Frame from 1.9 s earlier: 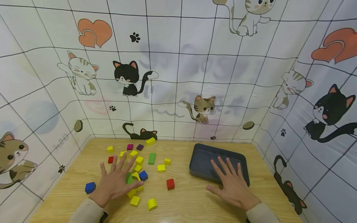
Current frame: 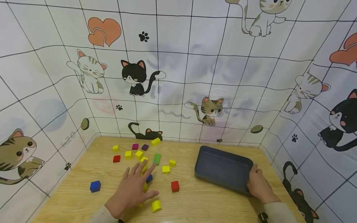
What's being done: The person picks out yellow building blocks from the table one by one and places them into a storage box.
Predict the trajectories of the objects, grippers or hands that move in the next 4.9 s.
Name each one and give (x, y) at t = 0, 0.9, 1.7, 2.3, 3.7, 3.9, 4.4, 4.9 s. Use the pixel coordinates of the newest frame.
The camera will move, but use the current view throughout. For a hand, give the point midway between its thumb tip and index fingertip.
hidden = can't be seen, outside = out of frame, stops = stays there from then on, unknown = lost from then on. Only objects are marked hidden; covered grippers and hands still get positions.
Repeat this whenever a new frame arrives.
yellow arch block: (145, 186) (145, 186) (145, 182) (145, 181) (192, 169) (198, 170) (204, 174) (203, 173)
left hand: (159, 179) (153, 181) (148, 182) (148, 181) (195, 170) (201, 170) (208, 172) (201, 170)
right hand: (256, 172) (247, 166) (247, 167) stops

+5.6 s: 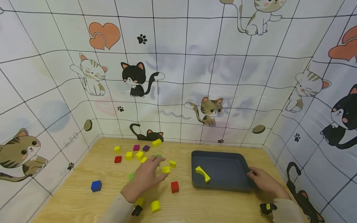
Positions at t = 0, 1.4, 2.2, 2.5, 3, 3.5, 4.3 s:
yellow cube block: (166, 170) (168, 170) (167, 168) (170, 167) (185, 170) (200, 174) (197, 180)
left hand: (169, 168) (170, 171) (169, 168) (173, 167) (188, 171) (203, 175) (198, 171)

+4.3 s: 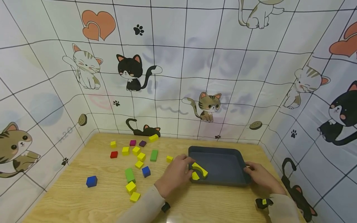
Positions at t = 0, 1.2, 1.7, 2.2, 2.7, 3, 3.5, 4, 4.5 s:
yellow cylinder block: (152, 201) (152, 201) (152, 201) (153, 199) (154, 196) (158, 192) (176, 177) (210, 171) (228, 174)
left hand: (195, 167) (148, 183) (156, 202) (159, 203) (160, 199) (163, 194) (181, 180) (214, 173) (230, 174)

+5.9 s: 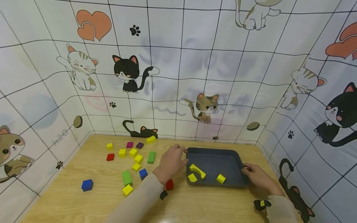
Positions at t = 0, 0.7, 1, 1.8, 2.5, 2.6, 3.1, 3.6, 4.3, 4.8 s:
small yellow block: (167, 161) (167, 161) (170, 160) (170, 160) (174, 159) (175, 158) (184, 155) (197, 157) (210, 166) (215, 171)
left hand: (190, 158) (174, 161) (174, 162) (174, 161) (178, 160) (179, 160) (188, 156) (200, 158) (213, 167) (219, 172)

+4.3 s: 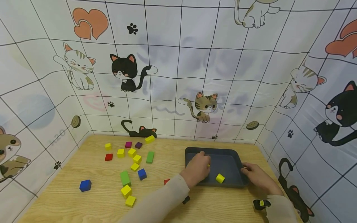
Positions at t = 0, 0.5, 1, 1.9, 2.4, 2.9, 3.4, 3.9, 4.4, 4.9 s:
small yellow block: (209, 165) (214, 171) (215, 172) (212, 173) stops
yellow cube block: (131, 201) (131, 201) (131, 201) (131, 201) (131, 201) hidden hidden hidden (139, 200) (144, 198)
left hand: (212, 167) (218, 172) (219, 174) (212, 172) (192, 175) (166, 183) (145, 193) (141, 197) (144, 203) (149, 201)

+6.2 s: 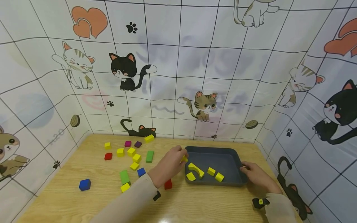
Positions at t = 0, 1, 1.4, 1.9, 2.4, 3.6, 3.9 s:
left hand: (189, 162) (195, 159) (195, 158) (176, 154) (150, 154) (142, 158) (145, 155)

